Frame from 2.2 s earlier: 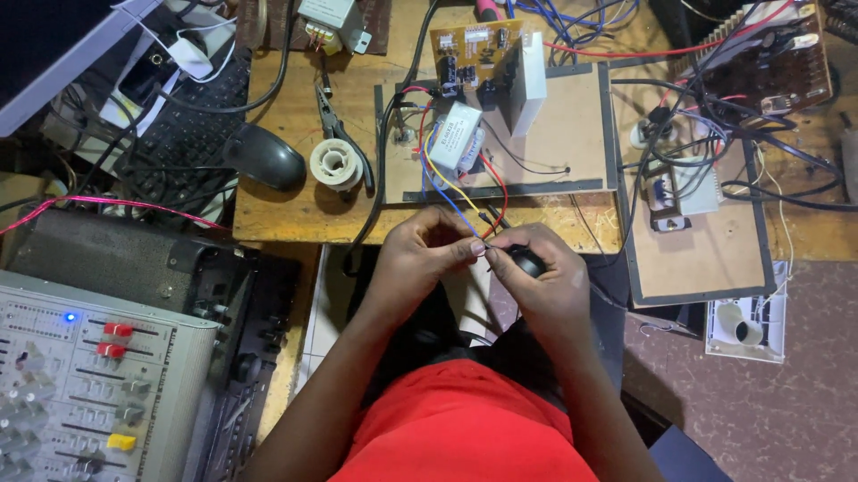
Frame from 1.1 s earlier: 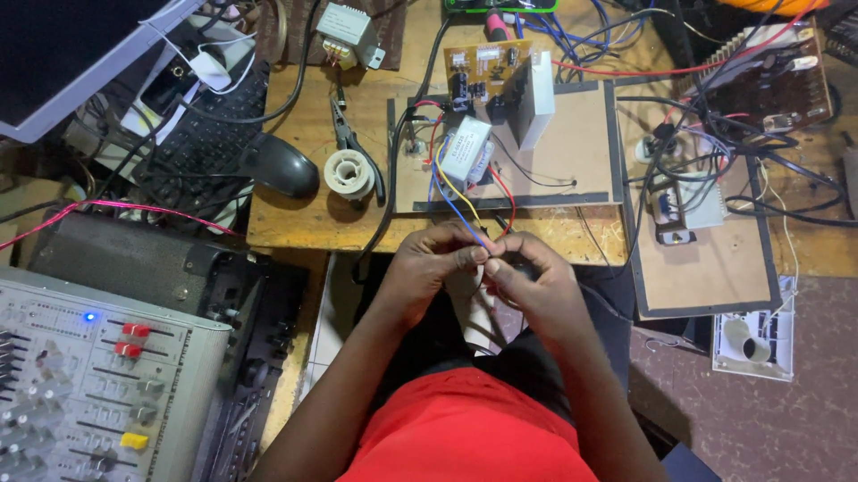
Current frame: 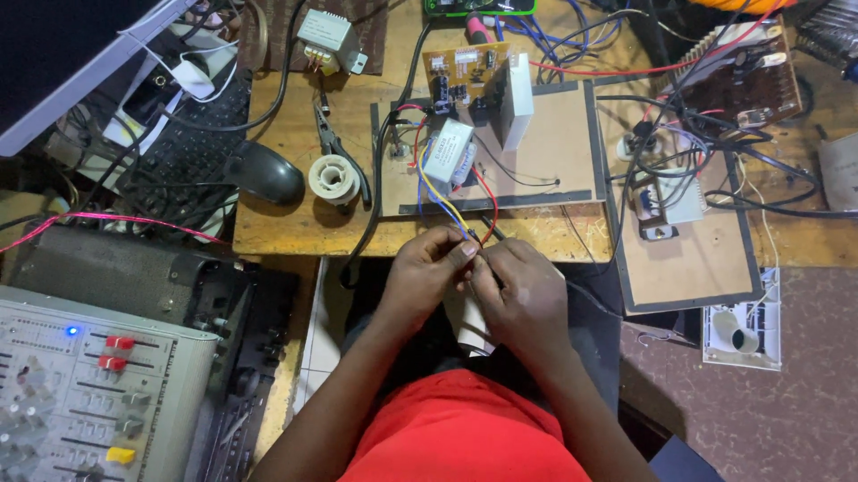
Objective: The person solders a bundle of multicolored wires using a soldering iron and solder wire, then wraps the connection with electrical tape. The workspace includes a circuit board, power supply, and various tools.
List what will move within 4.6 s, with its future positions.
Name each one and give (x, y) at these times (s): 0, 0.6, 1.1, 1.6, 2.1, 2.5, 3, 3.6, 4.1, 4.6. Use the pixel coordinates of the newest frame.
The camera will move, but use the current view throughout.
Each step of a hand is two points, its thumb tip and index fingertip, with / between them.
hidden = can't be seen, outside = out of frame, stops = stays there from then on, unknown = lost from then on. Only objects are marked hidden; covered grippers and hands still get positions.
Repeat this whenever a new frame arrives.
black electrical tape roll: (519, 271) (546, 269) (516, 270) (516, 266) (516, 262) (526, 253) (519, 264) (528, 272) (470, 290) (463, 283)
bundle of blue, yellow and red wires: (463, 228) (437, 234) (450, 238) (441, 239) (450, 235) (471, 222) (463, 231) (457, 236) (415, 231) (415, 231)
left hand: (474, 248)/(476, 250) (438, 243)/(437, 225) (441, 255)/(452, 237) (445, 260)/(459, 245) (454, 253)/(466, 240) (413, 243)/(430, 236) (464, 267)/(476, 263) (471, 259)/(469, 247) (465, 287)/(479, 263) (455, 279)/(468, 247)
right hand: (475, 257)/(479, 268) (516, 250)/(510, 241) (477, 262)/(474, 253) (452, 333)/(433, 301) (479, 250)/(480, 235) (497, 246)/(499, 242) (490, 260)/(491, 243) (502, 277)/(512, 223) (466, 302)/(473, 256) (483, 299)/(484, 293)

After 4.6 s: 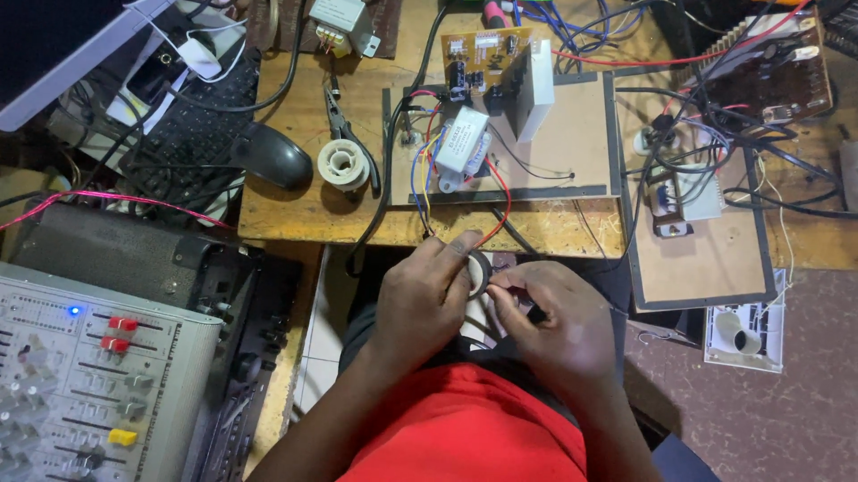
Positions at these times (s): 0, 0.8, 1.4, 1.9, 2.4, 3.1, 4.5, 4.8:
black electrical tape roll: (475, 273) (468, 294) (492, 254) (534, 247) (491, 258) (488, 252) (476, 250) (477, 254)
bundle of blue, yellow and red wires: (426, 217) (426, 217) (431, 217) (470, 219) (460, 224) (446, 227) (458, 223) (454, 224)
left hand: (467, 268)/(482, 236) (461, 286)/(470, 283) (445, 233)/(446, 231) (429, 239)/(433, 208) (478, 247)/(478, 231) (435, 243)/(443, 234) (446, 248)/(452, 240) (454, 253)/(454, 242)
right hand: (496, 290)/(497, 284) (487, 307)/(489, 310) (520, 233)/(519, 223) (499, 234)/(496, 228) (491, 257)/(480, 230) (488, 271)/(489, 235) (459, 261)/(462, 237) (460, 264)/(463, 235)

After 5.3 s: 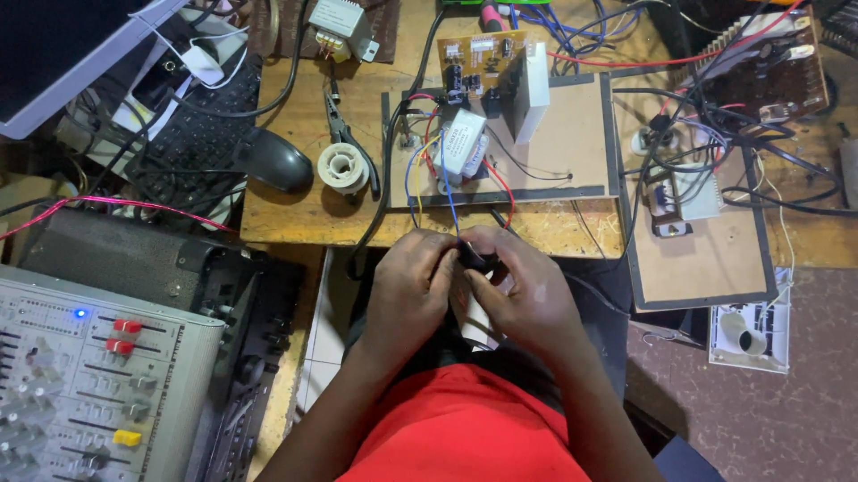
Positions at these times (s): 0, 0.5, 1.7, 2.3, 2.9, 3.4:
left hand: (458, 250)/(461, 242) (437, 241)/(447, 242) (449, 247)/(446, 234) (450, 247)/(454, 237) (451, 248)/(448, 236) (448, 254)/(450, 241)
right hand: (467, 269)/(465, 234) (473, 270)/(478, 230) (465, 272)/(466, 239) (477, 252)/(473, 233) (473, 258)/(473, 237) (465, 262)/(469, 234)

